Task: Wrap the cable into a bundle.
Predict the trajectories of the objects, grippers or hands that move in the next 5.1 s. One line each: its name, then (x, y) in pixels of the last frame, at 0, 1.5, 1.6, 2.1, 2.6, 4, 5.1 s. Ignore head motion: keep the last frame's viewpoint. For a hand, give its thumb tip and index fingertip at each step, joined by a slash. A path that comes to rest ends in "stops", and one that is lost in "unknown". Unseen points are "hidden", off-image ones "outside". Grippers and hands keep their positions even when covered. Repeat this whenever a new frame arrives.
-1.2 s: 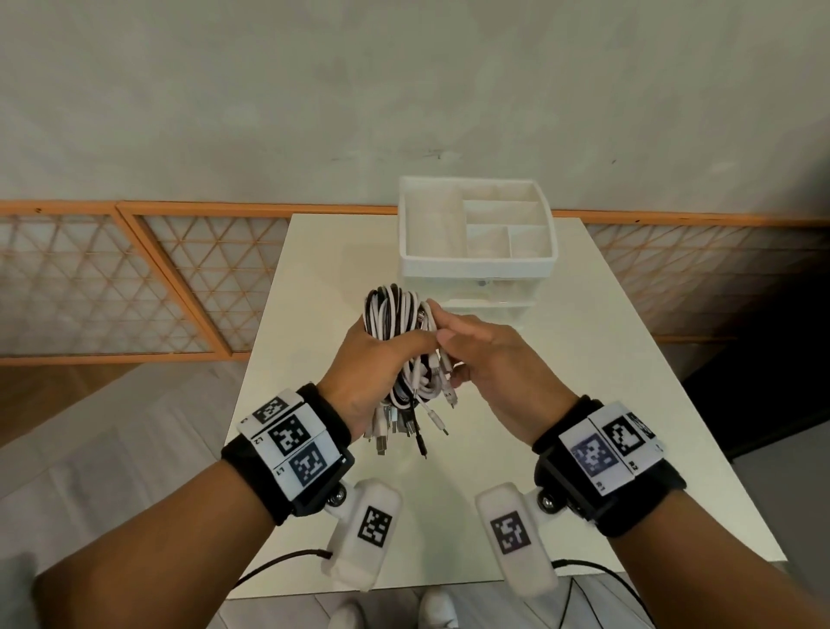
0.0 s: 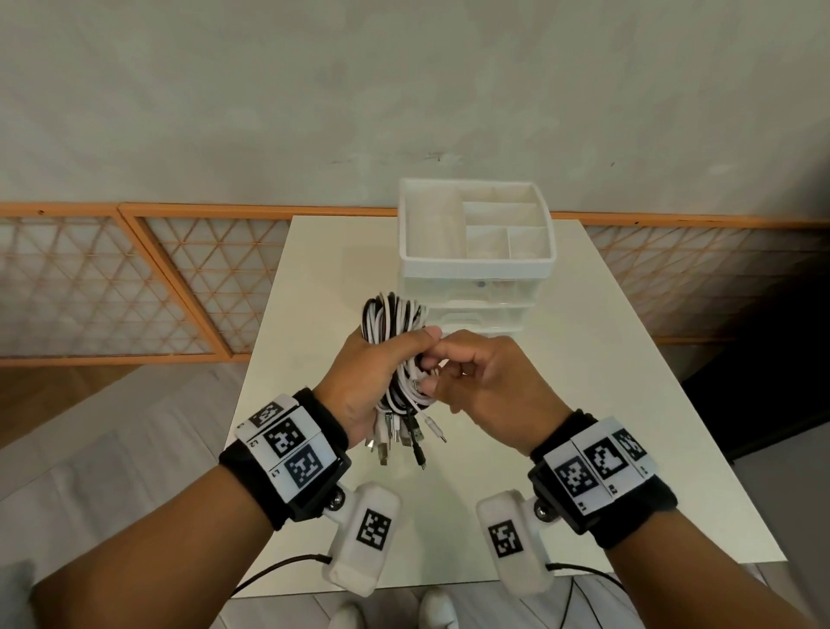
black and white cable bundle: (398, 359) (415, 360) (414, 361) (414, 355) (408, 353) (408, 354) (412, 362)
left hand: (435, 334)/(433, 347) (455, 344)/(462, 329) (451, 347)/(461, 329) (445, 359)/(464, 330) (431, 354)/(448, 344) (433, 342)/(448, 343) (457, 338)/(455, 340)
right hand: (421, 379)/(417, 370) (451, 331)/(450, 331) (450, 328)/(449, 329) (452, 318)/(463, 318) (455, 320)/(465, 321) (446, 328)/(456, 315) (439, 355)/(430, 371)

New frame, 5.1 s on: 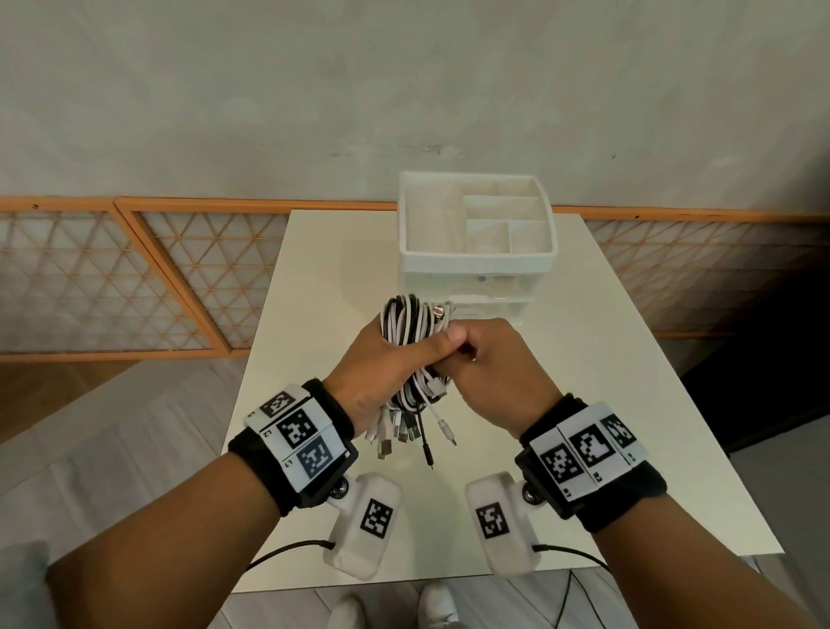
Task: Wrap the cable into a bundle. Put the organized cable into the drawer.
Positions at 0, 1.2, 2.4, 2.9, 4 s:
black and white cable bundle: (414, 357) (472, 332) (479, 331) (554, 314) (462, 315)
left hand: (459, 333)/(457, 334) (502, 326)/(500, 323) (465, 342)/(459, 321) (492, 321)/(490, 321) (464, 321)/(457, 267)
right hand: (441, 350)/(432, 366) (453, 375)/(468, 297) (462, 354)/(479, 300) (532, 335)/(558, 288) (464, 347)/(446, 291)

